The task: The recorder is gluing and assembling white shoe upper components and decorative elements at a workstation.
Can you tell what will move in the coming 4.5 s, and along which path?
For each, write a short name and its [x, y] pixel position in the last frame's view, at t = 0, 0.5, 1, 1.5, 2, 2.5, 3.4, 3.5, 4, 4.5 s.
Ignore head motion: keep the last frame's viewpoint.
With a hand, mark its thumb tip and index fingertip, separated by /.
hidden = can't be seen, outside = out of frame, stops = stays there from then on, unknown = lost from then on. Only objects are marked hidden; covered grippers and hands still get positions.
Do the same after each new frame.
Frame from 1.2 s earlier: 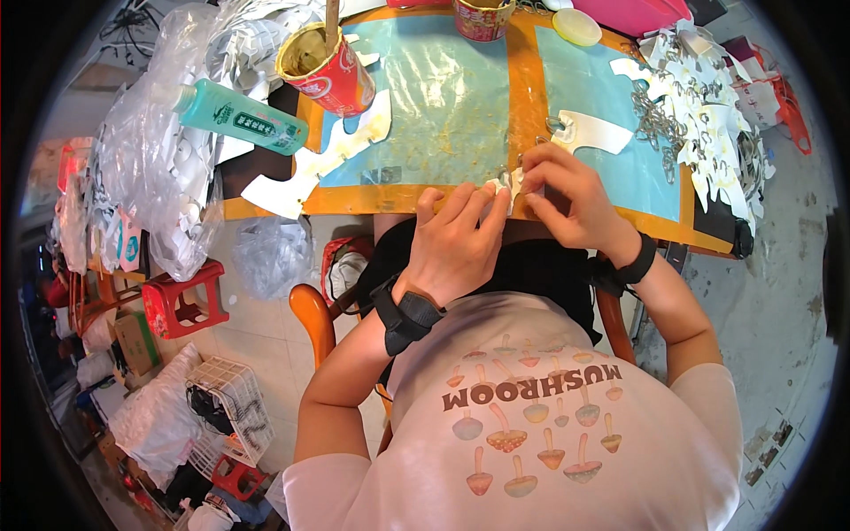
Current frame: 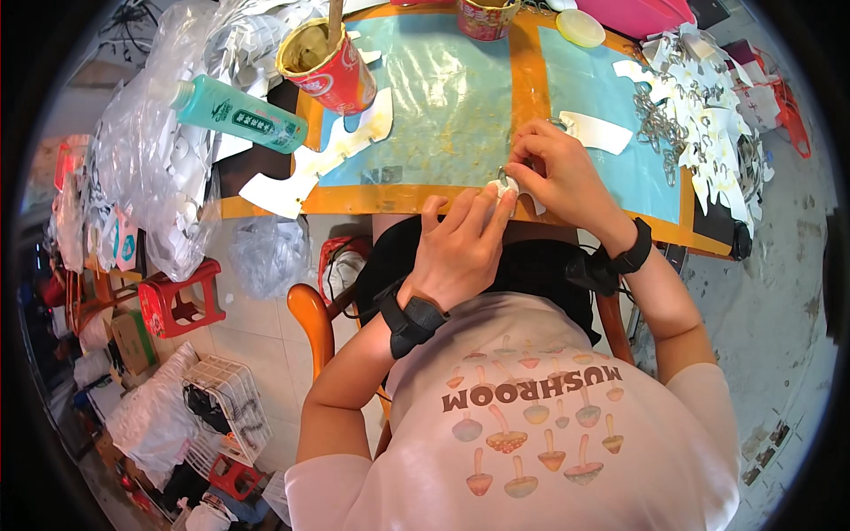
white shoe upper strip with metal loops: [564, 143] [538, 179] [566, 144] [564, 143] [560, 151] [563, 148] [555, 161] [556, 161] [556, 161] [563, 148]
left hand: [486, 230]/[512, 194] [486, 231]/[514, 194] [489, 230]/[506, 200] [489, 236]/[509, 202] [481, 229]/[507, 199] [482, 230]/[506, 200] [476, 231]/[513, 198] [476, 232]/[510, 198] [471, 228]/[505, 193] [497, 204]/[498, 193]
right hand: [512, 167]/[519, 163] [518, 160]/[525, 158] [510, 187]/[522, 178] [516, 189]/[526, 184] [515, 188]/[525, 186] [522, 180]/[535, 170] [525, 196]/[521, 161] [527, 200]/[521, 164] [535, 198]/[523, 163] [518, 199]/[518, 187]

